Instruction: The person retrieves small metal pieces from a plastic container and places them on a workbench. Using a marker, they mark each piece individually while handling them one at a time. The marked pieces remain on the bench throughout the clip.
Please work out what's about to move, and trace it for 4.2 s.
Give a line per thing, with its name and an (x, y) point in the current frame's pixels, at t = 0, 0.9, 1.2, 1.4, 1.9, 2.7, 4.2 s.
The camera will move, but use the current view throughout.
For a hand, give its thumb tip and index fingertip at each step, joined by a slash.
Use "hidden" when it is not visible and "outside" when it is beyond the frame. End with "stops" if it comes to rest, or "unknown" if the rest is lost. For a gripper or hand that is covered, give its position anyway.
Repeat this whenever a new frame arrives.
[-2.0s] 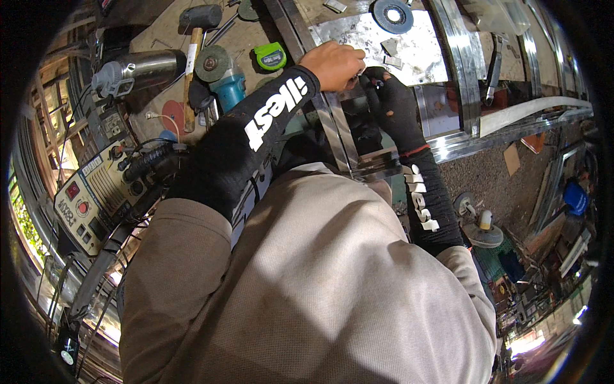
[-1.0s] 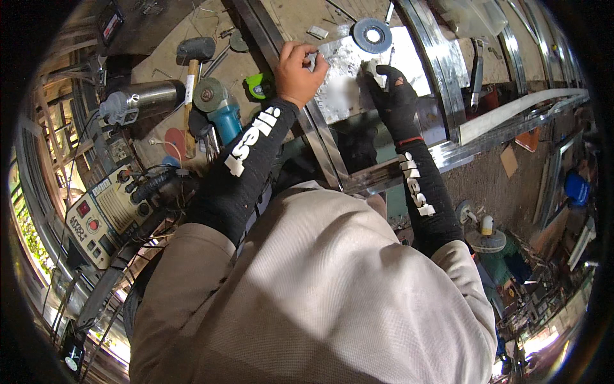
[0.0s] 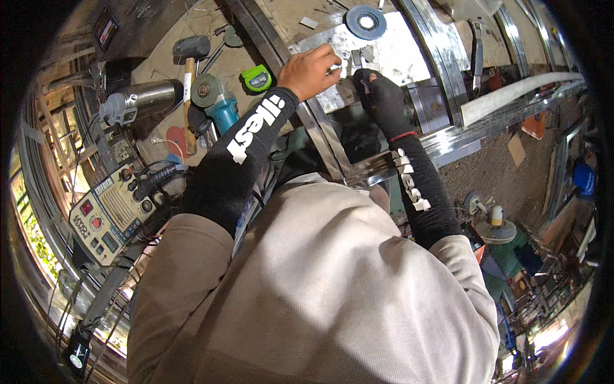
left hand: (339, 71)/(335, 64) (339, 82)/(337, 73) (340, 82)/(338, 74) stops
right hand: (368, 85)/(360, 76) (355, 98)/(354, 81) (355, 100)/(354, 81) (354, 101)/(354, 81) (356, 99)/(354, 83) (355, 103)/(356, 83) (354, 84)/(352, 79)

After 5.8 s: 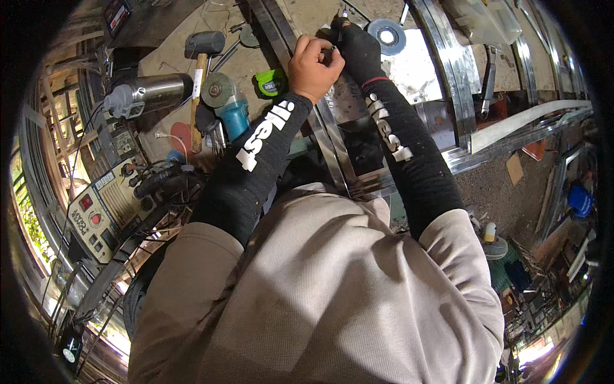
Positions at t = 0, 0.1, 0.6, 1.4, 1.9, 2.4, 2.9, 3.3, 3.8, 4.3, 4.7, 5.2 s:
black marker: (341, 35) (347, 39) (381, 101) (377, 109) (378, 109) (378, 110) (378, 111) (377, 111) (380, 112) (389, 85) (384, 85) (379, 86)
small shiny metal block: (326, 56) (326, 56) (345, 70) (358, 90) (358, 90) (358, 91) (358, 90) (358, 90) (358, 91) hidden hidden hidden
left hand: (338, 52)/(330, 48) (338, 52)/(330, 48) (355, 73)/(348, 65) (360, 94)/(355, 85) (359, 95)/(355, 85) stops
right hand: (334, 40)/(337, 27) (337, 40)/(342, 29) (380, 101)/(376, 90) (374, 106)/(372, 94) (367, 108)/(374, 95) (371, 107)/(373, 94) (363, 110)/(374, 96) (371, 109)/(374, 94) (370, 108)/(376, 96) (379, 85)/(376, 85) (374, 86)/(371, 85) (369, 89)/(368, 85)

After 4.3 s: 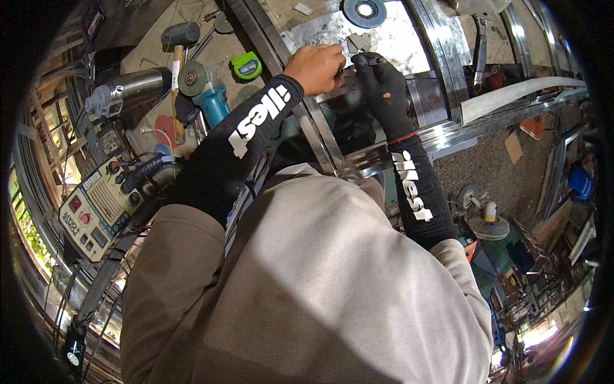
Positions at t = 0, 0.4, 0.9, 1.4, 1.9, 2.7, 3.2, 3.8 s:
black marker: (371, 61) (366, 62) (361, 64) (363, 66) (376, 85) (344, 25) (343, 39) (346, 57)
small shiny metal block: hidden hidden hidden hidden (303, 41) (295, 33) stops
small flat metal piece: hidden hidden hidden hidden hidden hidden (336, 10) (358, 32)
left hand: (339, 76)/(335, 66) (339, 77)/(336, 66) (339, 77)/(336, 65) (339, 77)/(337, 67) (314, 42)/(309, 35) (303, 31)/(296, 25) stops
right hand: (361, 62)/(357, 62) (355, 64)/(353, 63) (351, 67)/(349, 63) (350, 69)/(350, 65) (364, 80)/(366, 65) (327, 23)/(332, 9) (338, 39)/(336, 28) (341, 55)/(340, 46)

